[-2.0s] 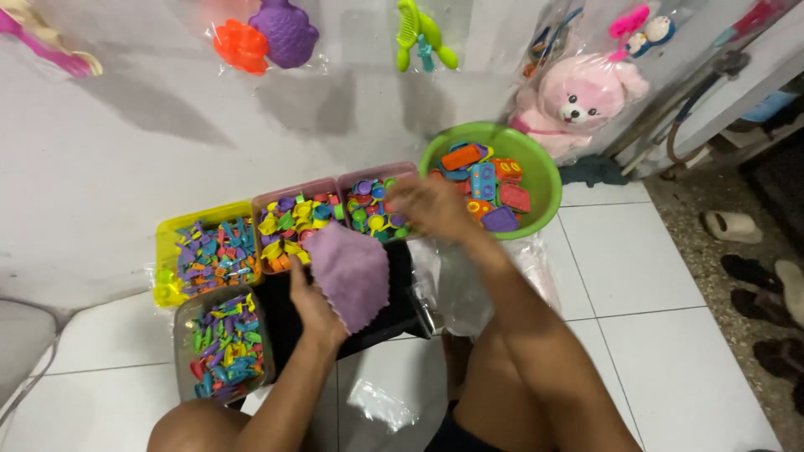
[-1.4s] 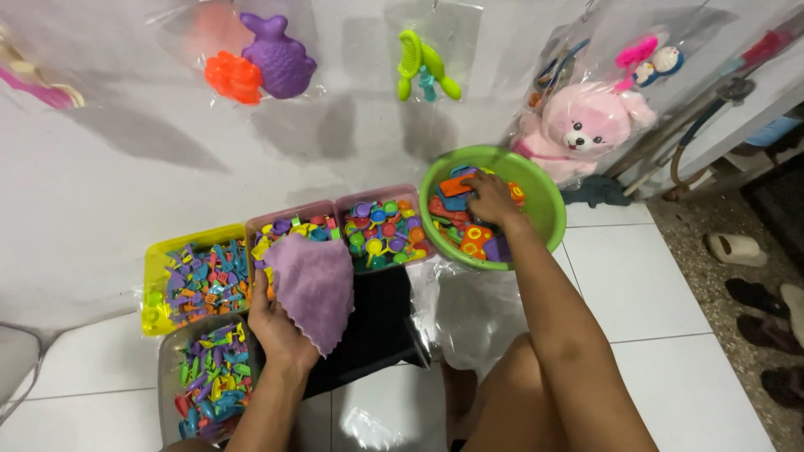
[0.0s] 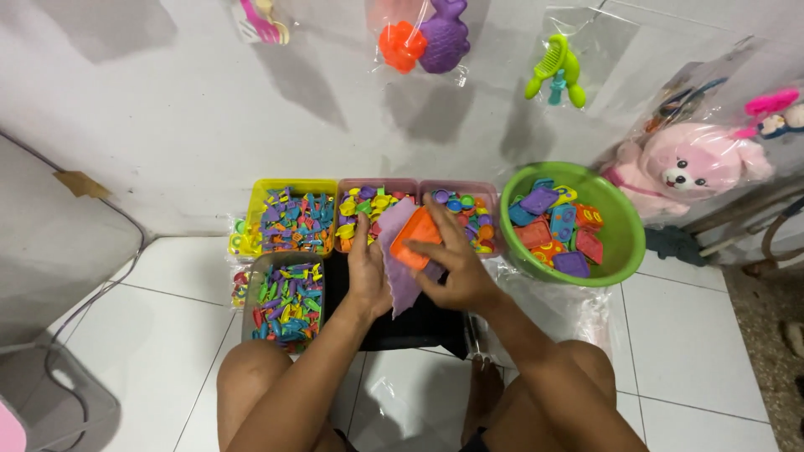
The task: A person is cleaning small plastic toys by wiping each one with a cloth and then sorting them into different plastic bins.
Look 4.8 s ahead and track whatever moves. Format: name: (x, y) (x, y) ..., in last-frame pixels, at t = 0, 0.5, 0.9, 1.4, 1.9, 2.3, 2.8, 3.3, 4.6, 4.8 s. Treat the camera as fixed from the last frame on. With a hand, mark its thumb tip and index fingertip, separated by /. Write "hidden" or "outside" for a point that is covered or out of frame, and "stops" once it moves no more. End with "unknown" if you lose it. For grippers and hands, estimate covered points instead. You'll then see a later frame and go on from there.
purple cloth: (398, 257) (411, 262) (406, 241) (450, 236) (449, 234) (443, 221) (432, 213) (408, 224) stops
orange toy stove with blue burners: (417, 239) (422, 233) (418, 236) (429, 239) (421, 238) (423, 241) (416, 237) (388, 237) (371, 231) (372, 231)
left hand: (362, 209)/(412, 213) (419, 246)/(412, 235) (415, 249)/(410, 234) (438, 268)/(432, 211) (435, 266)/(418, 212) (417, 234)/(424, 212) (400, 222)/(422, 227) (360, 203)/(395, 218) (345, 213)/(381, 215) (336, 212)/(375, 206)
right hand: (413, 267)/(407, 240) (417, 267)/(438, 198) (422, 239)/(436, 260) (425, 247)/(435, 247) (425, 239)/(457, 259) (449, 226)/(447, 266) (437, 237)/(450, 266) (399, 264)/(418, 290) (389, 266)/(399, 271) (394, 265)/(407, 272)

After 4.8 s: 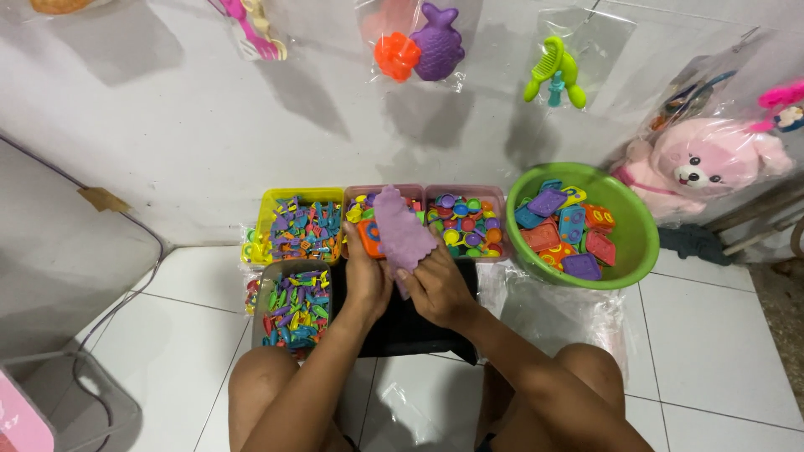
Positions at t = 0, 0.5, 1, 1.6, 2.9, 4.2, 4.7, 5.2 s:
purple cloth: (402, 231) (403, 231) (416, 224) (421, 221) (446, 228) (404, 235) (404, 223) (413, 220)
orange toy stove with blue burners: (371, 239) (384, 245) (398, 248) (400, 246) (397, 233) (386, 237) (394, 253) hidden
left hand: (337, 220)/(377, 214) (367, 214)/(395, 222) (384, 228)/(402, 220) (377, 230)/(401, 226) (367, 216)/(396, 210) (371, 221)/(385, 220) (381, 219)/(401, 228) (402, 224)/(413, 226)
right hand: (394, 272)/(408, 279) (393, 267)/(409, 281) (401, 260)/(419, 275) (413, 258)/(417, 275) (470, 222)/(455, 238) (392, 271)/(406, 297) (397, 256)/(418, 278) (419, 249)/(428, 276)

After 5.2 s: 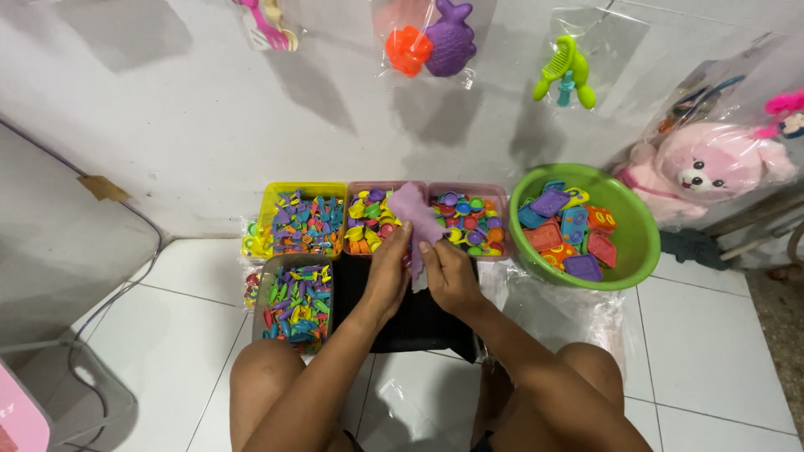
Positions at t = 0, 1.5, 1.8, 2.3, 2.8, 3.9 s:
purple cloth: (416, 216) (426, 211) (424, 211) (429, 209) (416, 214) (397, 232)
orange toy stove with blue burners: hidden (405, 243) (400, 239) (415, 247) (410, 252) (383, 250)
left hand: (405, 220)/(415, 222) (396, 224)/(413, 215) (385, 229)/(400, 209) (407, 253)/(420, 217) (403, 235)/(412, 214) (354, 214)/(396, 211)
right hand: (422, 245)/(430, 272) (420, 249)/(435, 277) (428, 245)/(434, 273) (429, 242)/(440, 267) (421, 246)/(433, 271) (394, 264)/(408, 272)

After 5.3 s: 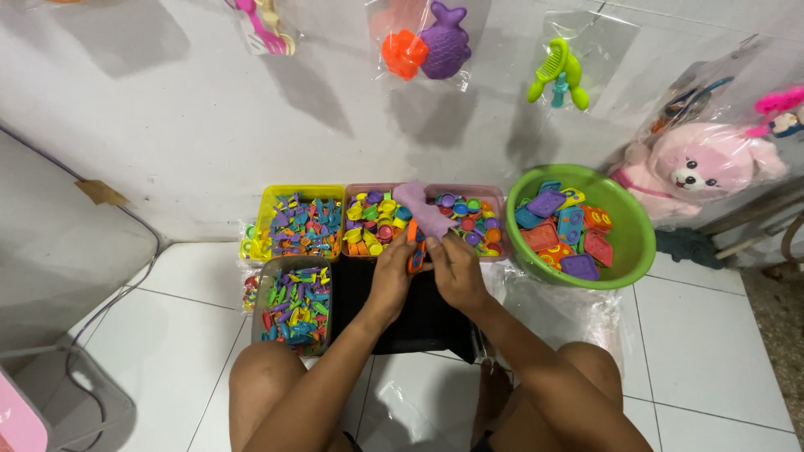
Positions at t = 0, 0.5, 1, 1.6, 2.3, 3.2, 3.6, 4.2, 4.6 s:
purple cloth: (423, 211) (425, 214) (434, 222) (422, 280) (398, 235) (407, 229) (410, 227) (437, 230) (418, 209)
orange toy stove with blue burners: (415, 247) (415, 239) (413, 238) (402, 225) (378, 253) (395, 263) (394, 261) (392, 234) (406, 253)
left hand: (416, 242)/(426, 227) (421, 248)/(421, 221) (432, 255)/(401, 207) (430, 248)/(391, 198) (365, 220)/(386, 212) (381, 224)/(396, 214) (381, 228)/(393, 215) (378, 219)/(376, 198) (395, 228)/(401, 209)
right hand: (433, 237)/(436, 263) (430, 241)/(440, 269) (445, 231)/(450, 261) (434, 239)/(439, 269) (380, 273)/(401, 292) (404, 262)/(405, 274) (405, 264)/(411, 276) (465, 217)/(451, 227) (411, 246)/(415, 269)

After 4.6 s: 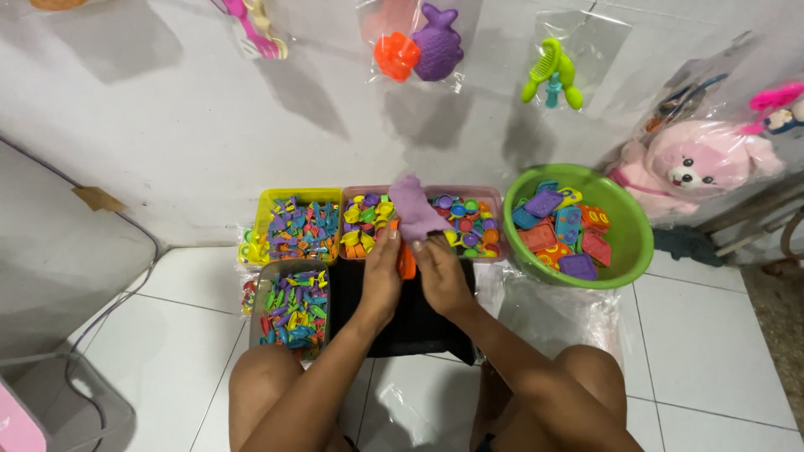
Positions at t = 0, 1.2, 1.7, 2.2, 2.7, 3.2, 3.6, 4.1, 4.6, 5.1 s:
purple cloth: (416, 210) (407, 216) (408, 219) (399, 223) (398, 227) (405, 227) (409, 229) (394, 235) (396, 242) (395, 233)
orange toy stove with blue burners: (404, 254) (395, 252) (399, 252) (393, 251) (387, 255) (394, 258) (395, 259) (394, 262) (393, 264) (381, 246)
left hand: (394, 229)/(399, 210) (375, 230)/(387, 245) (378, 224)/(391, 236) (377, 229)/(391, 226) (376, 231)/(388, 224) (385, 236)/(399, 237) (389, 237)/(403, 241) (380, 234)/(396, 232) (382, 238)/(397, 231) (371, 228)/(386, 220)
right hand: (410, 247)/(414, 270) (403, 249)/(419, 270) (416, 246)/(417, 264) (404, 248)/(411, 261) (403, 255)/(403, 265) (399, 255)/(415, 273) (399, 256)/(417, 276) (397, 267)/(402, 281) (401, 261)/(403, 273) (397, 263)/(402, 273)

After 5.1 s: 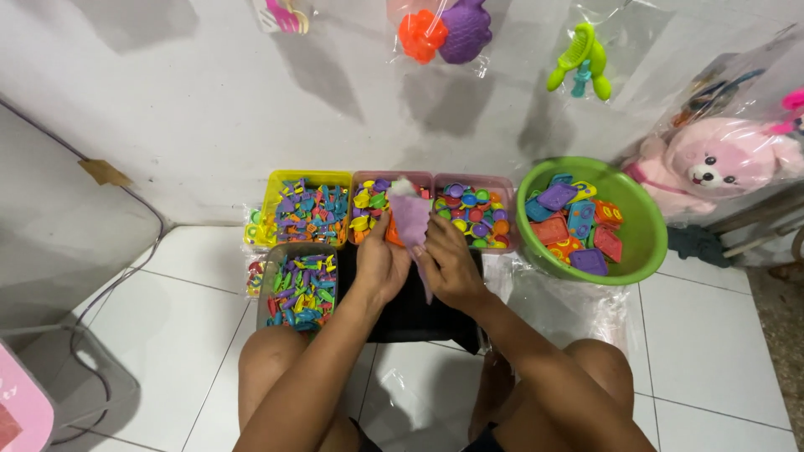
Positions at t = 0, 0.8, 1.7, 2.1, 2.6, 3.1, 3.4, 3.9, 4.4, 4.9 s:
purple cloth: (410, 220) (412, 222) (412, 223) (418, 247) (420, 225) (425, 223) (424, 232) (431, 219) stops
orange toy stove with blue burners: (393, 232) hidden hidden (393, 208) (400, 221) (403, 223) (403, 224) (417, 233) stops
left hand: (384, 214)/(399, 206) (397, 217)/(402, 195) (392, 209)/(400, 191) (380, 210)/(389, 195) (382, 215)/(395, 204) (386, 220)/(403, 221) (389, 216)/(404, 215) (408, 224)/(424, 226) stops
right hand: (411, 250)/(415, 261) (421, 241)/(410, 246) (407, 250)/(417, 253) (415, 242)/(410, 254) (418, 242)/(417, 253) (417, 241)/(429, 254) (430, 236)/(433, 253) (431, 234)/(436, 245) (433, 227)/(431, 241) (432, 228)/(432, 237)

